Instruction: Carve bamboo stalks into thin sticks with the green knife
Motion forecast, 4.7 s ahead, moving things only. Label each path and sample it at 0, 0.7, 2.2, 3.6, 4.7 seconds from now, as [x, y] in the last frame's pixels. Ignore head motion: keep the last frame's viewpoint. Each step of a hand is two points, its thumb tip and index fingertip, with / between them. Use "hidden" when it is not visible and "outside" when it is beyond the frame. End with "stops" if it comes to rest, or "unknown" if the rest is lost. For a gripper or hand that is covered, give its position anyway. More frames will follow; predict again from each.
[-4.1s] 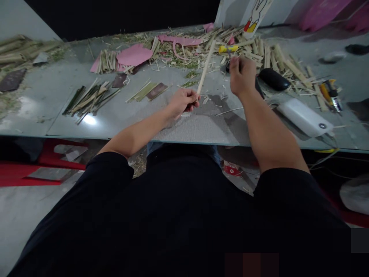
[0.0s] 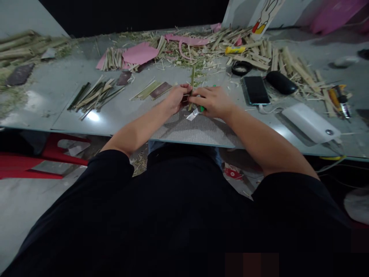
thin bamboo strip: [192, 83] [188, 94] [193, 98] [197, 104] [193, 98]
green utility knife: [199, 111] [208, 88] [208, 91] [241, 71] [207, 87]
left hand: [206, 75]/[198, 89] [193, 85]/[189, 90] [201, 89]/[201, 99] [206, 95]/[205, 104] [199, 88]/[198, 99]
right hand: [194, 109]/[185, 103] [197, 86]/[202, 94] [204, 94]/[207, 93] [238, 71]/[237, 76] [207, 89]/[205, 89]

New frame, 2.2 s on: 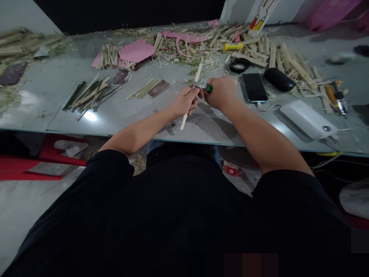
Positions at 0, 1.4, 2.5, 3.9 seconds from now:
thin bamboo strip: [191, 96] [196, 102] [191, 97] [191, 102]
green utility knife: [206, 88] [239, 68] [205, 85] [206, 87]
left hand: [199, 87]/[199, 97] [204, 93]/[203, 102] [197, 86]/[196, 97] [197, 88]/[197, 99]
right hand: [203, 92]/[205, 91] [236, 68]/[235, 73] [205, 87]/[203, 87] [206, 90]/[204, 90]

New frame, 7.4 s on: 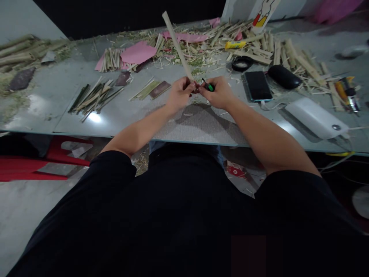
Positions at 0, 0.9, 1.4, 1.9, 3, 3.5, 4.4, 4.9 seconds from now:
thin bamboo strip: [179, 50] [207, 58] [202, 63] [205, 63] [211, 70] [203, 67] [202, 71] [200, 73]
left hand: [193, 84]/[195, 86] [196, 87]/[196, 94] [194, 86]/[196, 94] [193, 84]/[196, 93] [201, 91]/[203, 96] [197, 87]/[198, 94] [196, 90]/[198, 96] [195, 89]/[197, 95]
right hand: [199, 89]/[205, 94] [203, 88]/[207, 92] [203, 87]/[205, 89] [207, 86]/[209, 86] unknown

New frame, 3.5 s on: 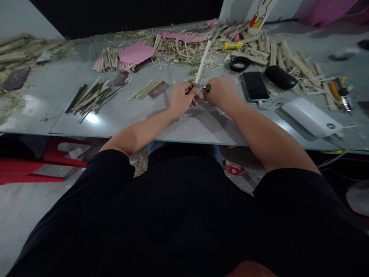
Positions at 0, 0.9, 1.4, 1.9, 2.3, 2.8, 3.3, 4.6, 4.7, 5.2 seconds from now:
thin bamboo strip: [202, 67] [200, 71] [199, 73] [210, 78] [205, 90] [200, 81] [198, 82] [197, 90] stops
green utility knife: [206, 88] [204, 87] [210, 79] [241, 63] [217, 79] [207, 89] [208, 83] [250, 66] [250, 66] [245, 68]
left hand: [196, 87]/[197, 94] [195, 90]/[197, 96] [193, 89]/[196, 95] [202, 97]/[203, 102] [200, 101]/[205, 97] [196, 90]/[199, 94] [195, 90]/[199, 94] [195, 95]/[198, 98] stops
right hand: [203, 90]/[207, 92] [205, 87]/[205, 87] [209, 82]/[208, 81] [239, 64]/[241, 71] [213, 79]/[213, 81] [205, 91]/[207, 92] [210, 86]/[209, 85] [248, 64]/[254, 61] [246, 67]/[251, 63] [239, 68]/[240, 68]

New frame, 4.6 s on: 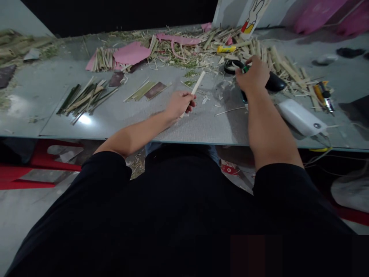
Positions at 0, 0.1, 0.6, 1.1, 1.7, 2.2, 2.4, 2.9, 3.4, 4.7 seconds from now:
thin bamboo strip: [194, 92] [194, 91] [195, 91] [192, 83] [194, 81] [194, 81] [194, 82] [197, 96] [189, 101] [185, 109]
green utility knife: [244, 69] [244, 69] [239, 71] [231, 70] [204, 89] [201, 90] [202, 88] [224, 72] [203, 89] [200, 85]
right hand: [242, 67]/[247, 64] [240, 70]/[244, 66] [233, 71]/[234, 71] [227, 72]/[221, 64] [201, 91]/[203, 89] [199, 88]/[201, 91] [200, 86]/[202, 89] [221, 74]/[223, 79] [204, 92]/[205, 91] [200, 86]/[203, 86]

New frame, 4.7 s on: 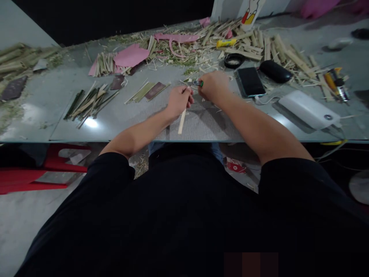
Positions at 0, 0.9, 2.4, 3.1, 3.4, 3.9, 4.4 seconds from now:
thin bamboo strip: [185, 108] [185, 106] [186, 107] [192, 101] [192, 102] [188, 97] [185, 96]
green utility knife: [199, 83] [213, 77] [215, 71] [219, 68] [216, 71] [202, 87] [195, 95]
left hand: [190, 91]/[193, 98] [189, 84]/[196, 93] [192, 87]/[193, 95] [197, 90]/[198, 94] [197, 87]/[194, 94] [188, 81]/[188, 91] [184, 80]/[183, 90]
right hand: [199, 84]/[202, 83] [206, 78]/[205, 83] [195, 75]/[198, 87] [193, 66]/[208, 76] [192, 68]/[204, 79] [197, 89]/[200, 92] [192, 99]/[193, 101]

